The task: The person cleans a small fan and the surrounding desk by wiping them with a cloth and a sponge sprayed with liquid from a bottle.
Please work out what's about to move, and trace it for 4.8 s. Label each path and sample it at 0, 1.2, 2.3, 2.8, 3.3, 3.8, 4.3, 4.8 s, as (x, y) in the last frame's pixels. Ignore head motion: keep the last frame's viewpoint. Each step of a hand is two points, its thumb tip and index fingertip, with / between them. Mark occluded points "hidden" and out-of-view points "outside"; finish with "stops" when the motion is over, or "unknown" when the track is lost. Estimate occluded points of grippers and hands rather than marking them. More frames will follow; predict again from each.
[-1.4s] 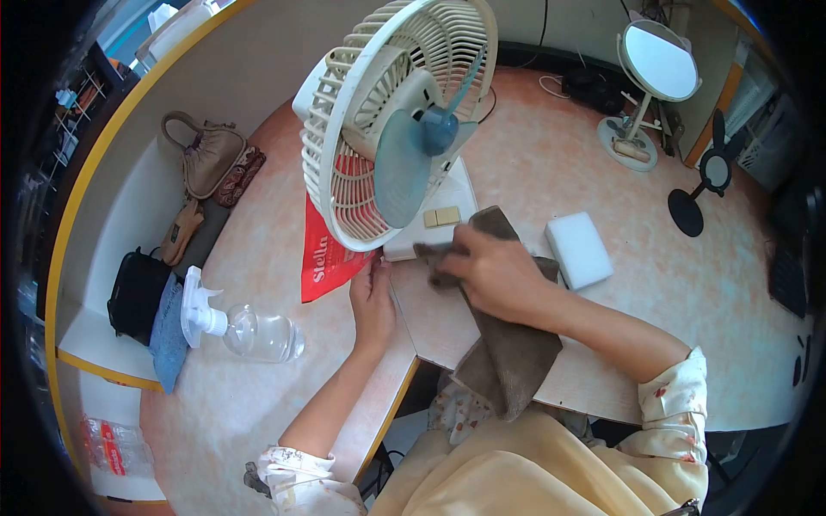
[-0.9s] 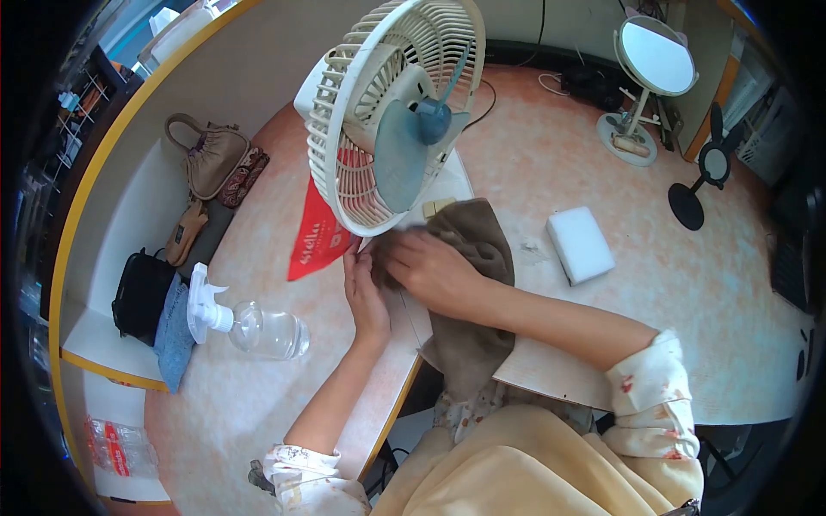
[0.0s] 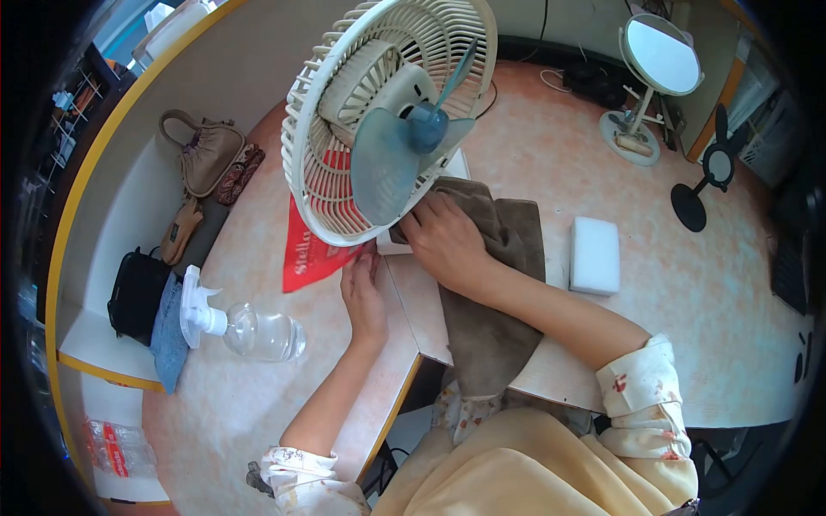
white desk fan with blue blades: (388, 137) (393, 152) (389, 151) (397, 150) (396, 150) (407, 150) (400, 147) (399, 146)
brown cloth: (493, 286) (507, 285) (502, 279) (503, 282) (491, 264) (524, 292) (514, 276) (513, 276)
white rectangular sponge: (595, 255) (625, 271) (620, 248) (617, 256) stops
left hand: (360, 255)/(365, 233) (395, 260)/(380, 236) (412, 257)/(386, 232) (408, 259)/(387, 232) (354, 259)/(371, 243) (404, 253)/(398, 244) (381, 254)/(378, 228) (355, 253)/(366, 232)
right hand: (413, 232)/(407, 212) (504, 248)/(480, 223) (491, 218)/(470, 211) (497, 264)/(483, 247) (388, 273)/(393, 262) (507, 238)/(487, 221) (429, 256)/(421, 238) (414, 291)/(408, 272)

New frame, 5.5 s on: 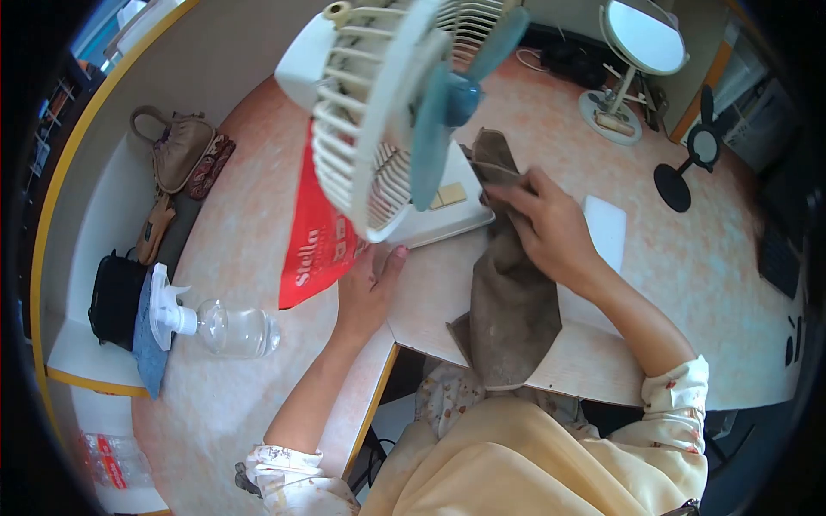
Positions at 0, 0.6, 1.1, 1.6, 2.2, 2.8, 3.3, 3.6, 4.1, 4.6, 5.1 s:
white desk fan with blue blades: (403, 121) (384, 118) (387, 121) (389, 121) (367, 109) (340, 116) (341, 108) (336, 102) (330, 104) (330, 107) (345, 116)
brown cloth: (511, 273) (506, 267) (504, 259) (504, 254) (506, 255) (494, 243) (488, 226) (481, 225) (480, 221) (485, 229) (539, 243)
white rectangular sponge: (604, 235) (604, 235) (604, 235) (604, 235) (604, 235) (604, 235) (604, 235) (616, 208) (625, 197) (625, 215) (625, 215)
left hand: (397, 247)/(388, 218) (405, 247)/(406, 213) (399, 251)/(394, 218) (398, 250)/(392, 217) (430, 218)/(405, 186) (420, 214)/(409, 182) (429, 210)/(413, 178) (431, 208)/(411, 177) (428, 206)/(411, 177) (429, 208)/(409, 178) (417, 213)/(402, 182)
right hand: (519, 219)/(495, 197) (502, 217)/(483, 202) (446, 240)/(440, 222) (461, 266)/(439, 247) (496, 175)/(468, 158) (488, 156)/(474, 145) (473, 128)/(458, 118) (461, 138)/(446, 128) (462, 129)/(440, 122) (471, 158)/(460, 151) (511, 145)/(493, 136)

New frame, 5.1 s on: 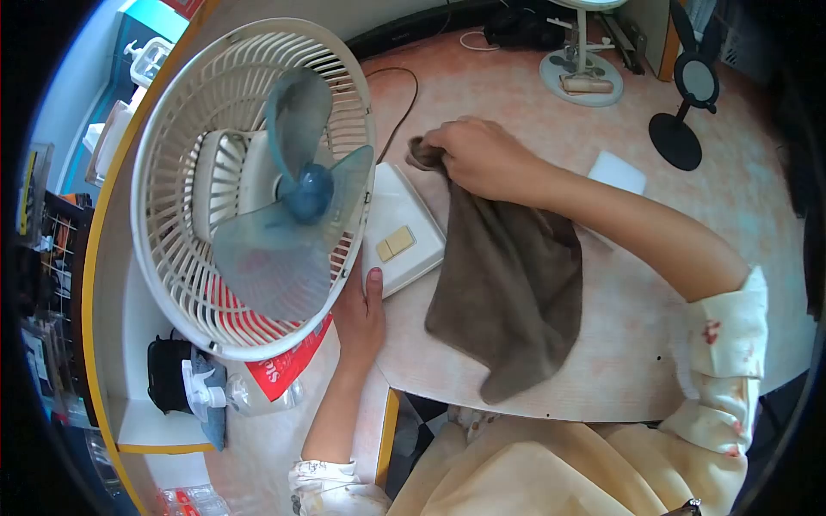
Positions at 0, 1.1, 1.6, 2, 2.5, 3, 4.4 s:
white desk fan with blue blades: (277, 201) (330, 188) (277, 177) (277, 175) (269, 176) (266, 174) (271, 212)
brown cloth: (508, 268) (525, 237) (545, 387) (508, 338) (477, 447) (452, 413) (518, 257)
left hand: (372, 271)/(356, 240) (397, 288)/(358, 250) (346, 255)/(309, 230) (334, 258)/(302, 239) (314, 254)/(293, 241) (307, 252)/(291, 241) (313, 367)/(307, 349)
right hand: (447, 169)/(429, 163) (470, 92)/(451, 85) (432, 333)/(394, 327) (466, 197)/(440, 191) (415, 458)/(386, 461) (441, 377)/(409, 384) (596, 176)/(590, 130)

